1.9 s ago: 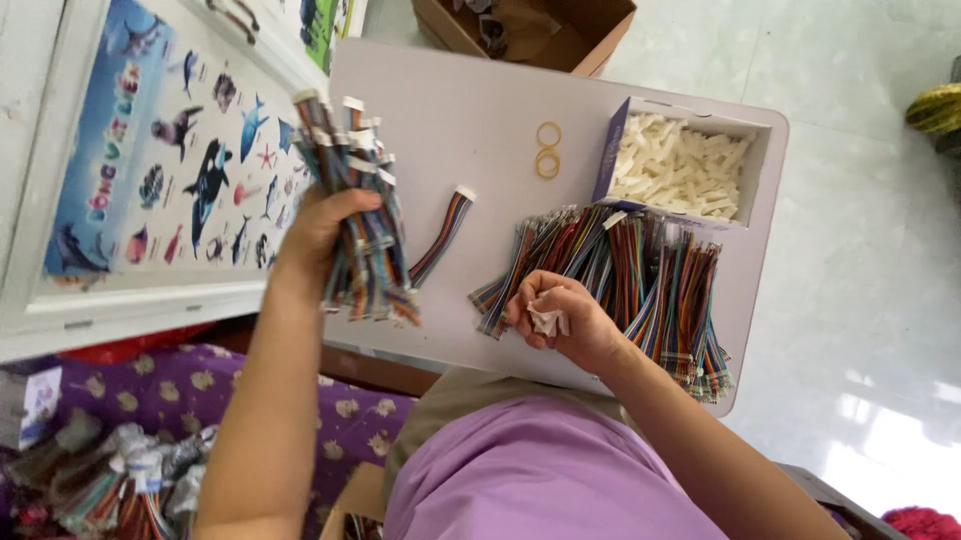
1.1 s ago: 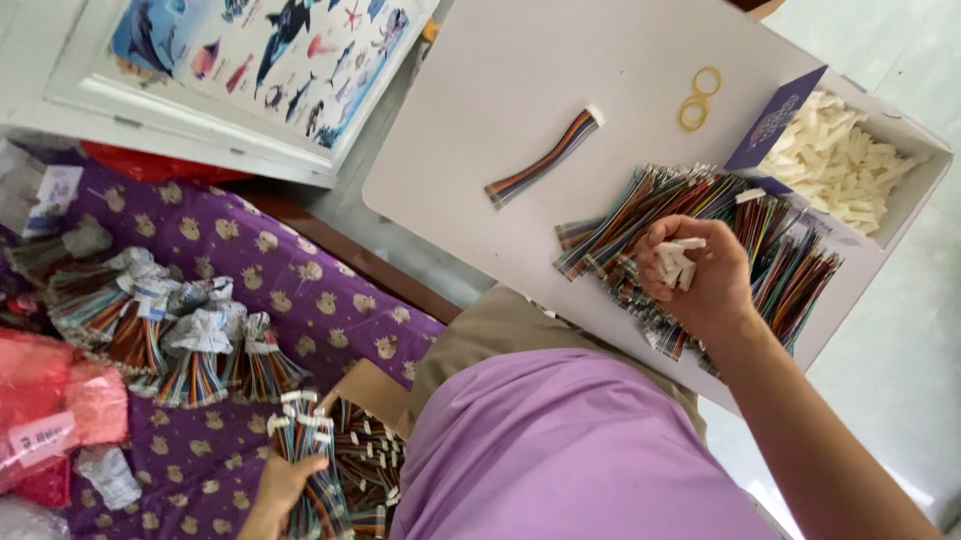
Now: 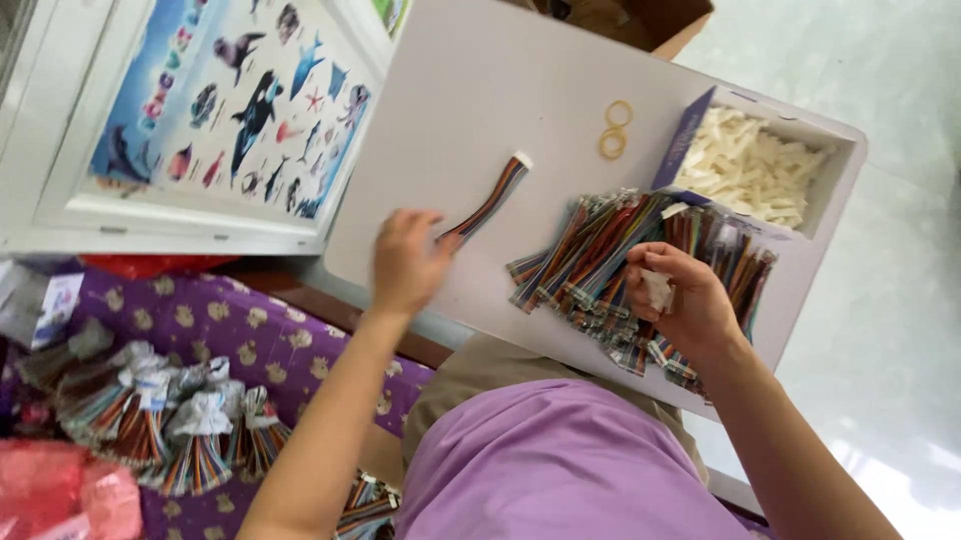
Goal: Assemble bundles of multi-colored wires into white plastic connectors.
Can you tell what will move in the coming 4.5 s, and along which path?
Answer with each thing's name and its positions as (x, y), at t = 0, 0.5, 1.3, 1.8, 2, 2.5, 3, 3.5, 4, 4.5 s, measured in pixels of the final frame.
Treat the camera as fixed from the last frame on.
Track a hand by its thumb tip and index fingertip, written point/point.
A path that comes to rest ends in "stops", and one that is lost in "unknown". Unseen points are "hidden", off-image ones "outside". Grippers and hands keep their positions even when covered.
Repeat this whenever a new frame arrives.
wire ribbon with white connector: (490, 202) (348, 390) hidden hidden hidden hidden hidden hidden hidden hidden
handful of white plastic connectors: (656, 289) (711, 267) (714, 331) (716, 377) (717, 397) hidden hidden hidden hidden hidden
multi-colored wire ribbon: hidden hidden hidden (704, 300) (707, 291) (698, 257) (727, 255) (692, 247) (671, 244) (670, 262)
left hand: (452, 238)/(437, 222) (323, 407)/(333, 387) (565, 283)/(548, 276) (680, 360)/(668, 326) (680, 279)/(659, 290) (664, 300)/(665, 315) (675, 271)/(709, 314) (689, 306)/(707, 301) (692, 265)/(703, 266) (721, 191)/(737, 191)
right hand: (654, 256)/(638, 256) (726, 208)/(690, 234) (715, 244)/(685, 268) (670, 331)/(649, 370) (704, 349)/(661, 361) (657, 335)/(649, 361) (707, 334)/(688, 365) (675, 329)/(653, 347) (656, 327)/(626, 341) (635, 359)/(607, 347)

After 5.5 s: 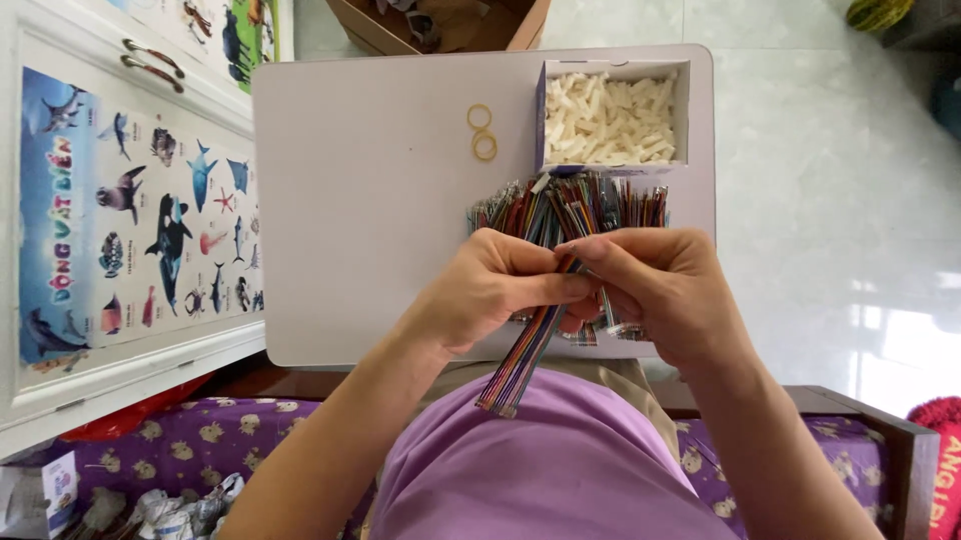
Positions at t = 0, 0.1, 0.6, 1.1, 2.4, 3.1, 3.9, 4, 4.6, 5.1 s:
multi-colored wire ribbon: (533, 333) (528, 329) (496, 308) (470, 342) (441, 344) (470, 330) (466, 272) (403, 235) (380, 232) (380, 232)
left hand: (578, 284)/(591, 282) (574, 278)/(586, 284) (539, 259)/(553, 270) (549, 303)/(558, 312) (537, 311)/(534, 320) (522, 312)/(519, 326) (490, 255)/(494, 250) (446, 207)/(447, 216) (499, 289)/(491, 288) (526, 314)/(544, 305)
right hand: (592, 242)/(569, 251) (580, 236)/(560, 246) (606, 256)/(558, 222) (573, 293)/(551, 276) (566, 289)/(549, 278) (537, 307)/(534, 300) (544, 259)/(539, 251) (590, 232)/(585, 236) (521, 287)/(505, 311) (536, 325)/(545, 349)

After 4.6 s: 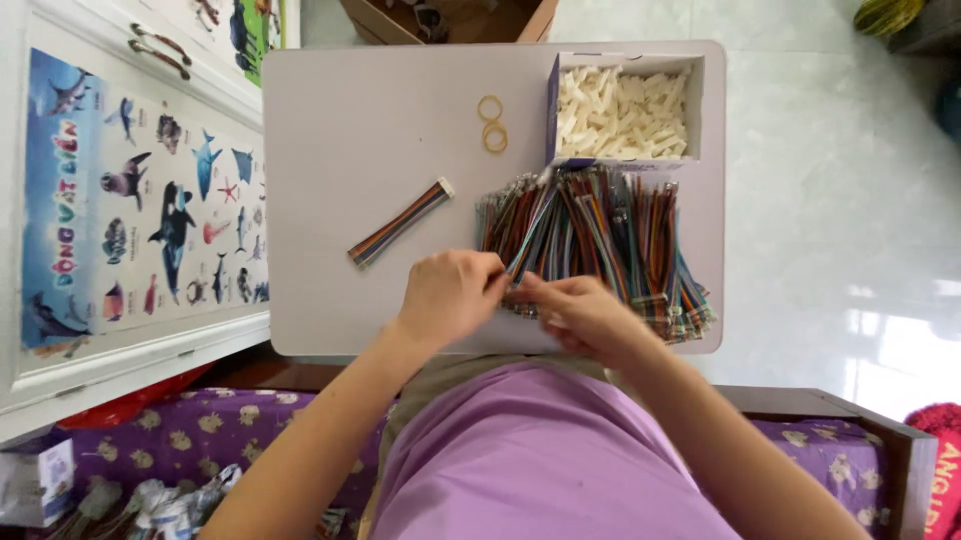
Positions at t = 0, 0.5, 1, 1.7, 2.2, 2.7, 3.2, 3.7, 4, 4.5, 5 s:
handful of white plastic connectors: hidden hidden hidden hidden (595, 296) (607, 304) (619, 313) (613, 304) (609, 299) (603, 290) hidden
multi-colored wire ribbon: (526, 247) (519, 232) (495, 285) (493, 310) (492, 337) (477, 336) (466, 327) (467, 321) (471, 321) (494, 311) (503, 284)
left hand: (508, 281)/(499, 280) (536, 306)/(553, 298) (513, 204)/(534, 207) (535, 249)/(551, 259) (542, 302)/(553, 306) (540, 298)/(552, 305) (536, 308)/(534, 322) (539, 300)/(537, 310) (541, 304)/(537, 313) (532, 298)/(532, 315) (539, 293)/(525, 311)
right hand: (530, 280)/(513, 303) (545, 318)/(554, 341) (558, 318)/(537, 311) (577, 217)/(533, 239) (576, 261)/(549, 249) (570, 291)/(549, 289) (574, 286)/(552, 278) (568, 280)/(556, 275) (557, 289)/(549, 282) (553, 298)/(547, 289) (563, 274)/(555, 268)

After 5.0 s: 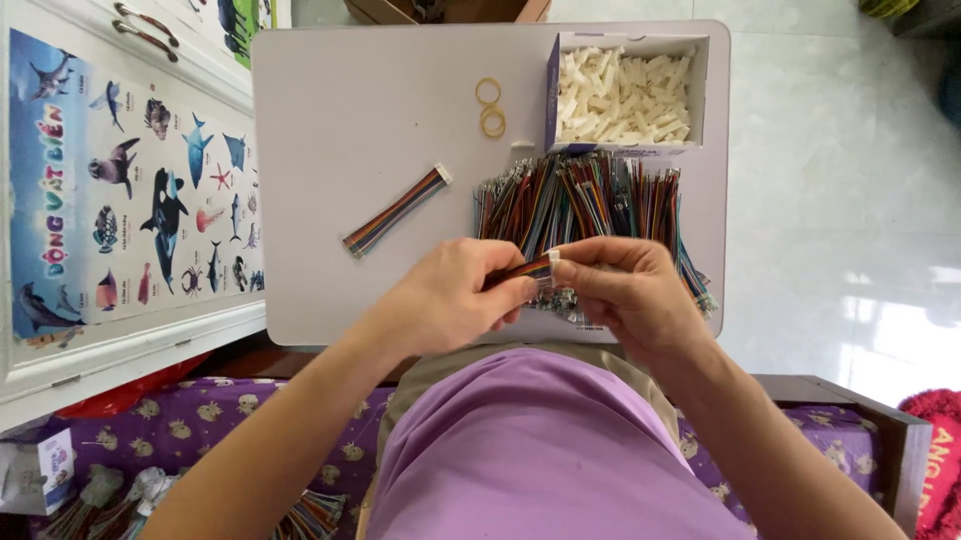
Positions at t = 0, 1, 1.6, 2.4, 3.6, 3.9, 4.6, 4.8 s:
handful of white plastic connectors: hidden hidden hidden hidden (597, 276) (588, 292) (611, 310) (614, 311)
multi-colored wire ribbon: (503, 278) (396, 221) stops
multi-colored wire ribbon: hidden (598, 250) (536, 241) (527, 319) (484, 308) (486, 322) (462, 329) (462, 327)
left hand: (539, 286)/(525, 304) (576, 292)/(566, 294) (525, 173)/(548, 177) (576, 251)/(592, 264) (529, 246)/(543, 260) (532, 273)/(548, 283) (530, 301)/(530, 321) (531, 302)/(530, 322)
right hand: (564, 267)/(555, 261) (629, 304)/(623, 316) (564, 330)/(558, 341) (583, 205)/(563, 227) (590, 247)/(554, 210) (570, 262)/(543, 236) (573, 285)/(552, 273) (578, 284)/(554, 273)

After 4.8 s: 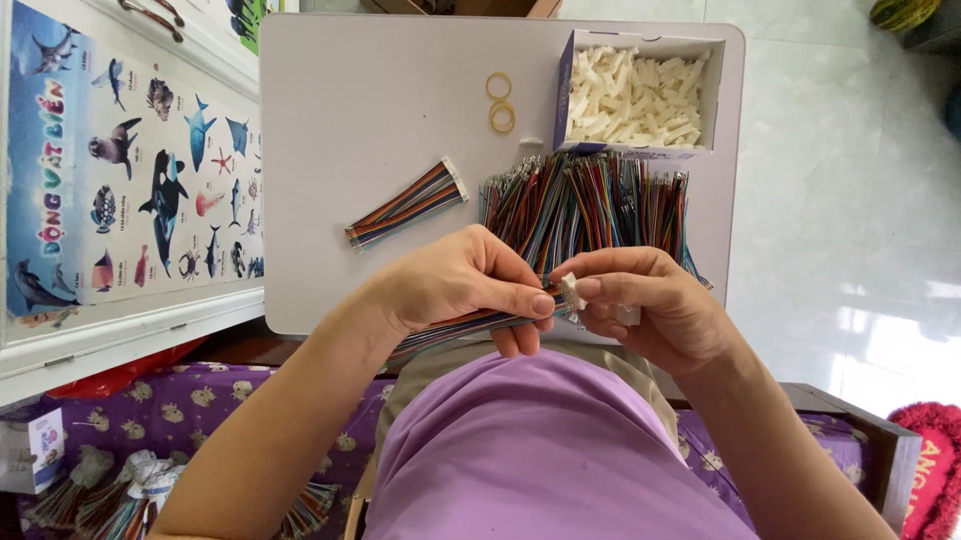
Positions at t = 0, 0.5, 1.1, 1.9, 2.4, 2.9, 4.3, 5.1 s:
handful of white plastic connectors: (626, 314) hidden hidden (611, 280) (595, 278) hidden (606, 296) (604, 295)
multi-colored wire ribbon: (473, 322) (470, 319) (464, 317) (462, 319) (475, 308) (479, 295) (464, 279) (409, 305)
left hand: (545, 300)/(543, 321) (544, 292)/(534, 312) (538, 298)/(532, 312) (537, 302)/(531, 318) (533, 299)/(519, 317) (538, 288)/(533, 301) (530, 295)/(523, 298) (518, 295)/(515, 289)
right hand: (591, 285)/(567, 273) (585, 282)/(565, 267) (574, 283)/(557, 271) (567, 291)/(552, 279) (542, 285)/(535, 282) (558, 267)/(551, 263) (568, 241)/(555, 244) (564, 247)/(549, 243)

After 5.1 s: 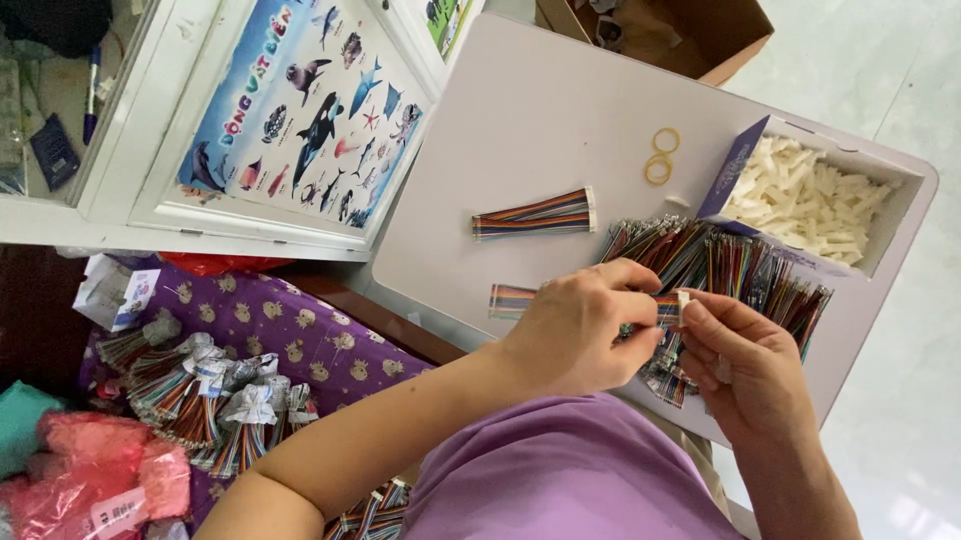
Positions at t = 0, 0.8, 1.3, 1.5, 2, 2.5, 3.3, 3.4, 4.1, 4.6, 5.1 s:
handful of white plastic connectors: (722, 368) hidden hidden hidden hidden hidden hidden hidden hidden hidden (746, 354)
multi-colored wire ribbon: (589, 305) (597, 287) (605, 271) (577, 190) (589, 182) stops
multi-colored wire ribbon: hidden hidden hidden hidden hidden (747, 286) (713, 303) (710, 339) (687, 382) (657, 367) (627, 372)
left hand: (655, 334)/(649, 327) (643, 323)/(637, 322) (598, 268)/(598, 260) (577, 199)/(576, 188) (645, 306)/(632, 299) (717, 348)/(709, 338) (741, 242)/(755, 246) (747, 270)/(758, 271) (764, 338)/(765, 345) (730, 312)/(737, 331) (702, 335)/(704, 347)
right hand: (699, 306)/(682, 296) (679, 307)/(666, 299) (709, 304)/(693, 293) (801, 320)/(773, 327) (739, 348)/(727, 364) (730, 366)/(736, 387) (705, 400)/(675, 404) (738, 378)/(697, 369) (778, 281)/(729, 304) (755, 285)/(717, 303) (719, 317)/(697, 289)

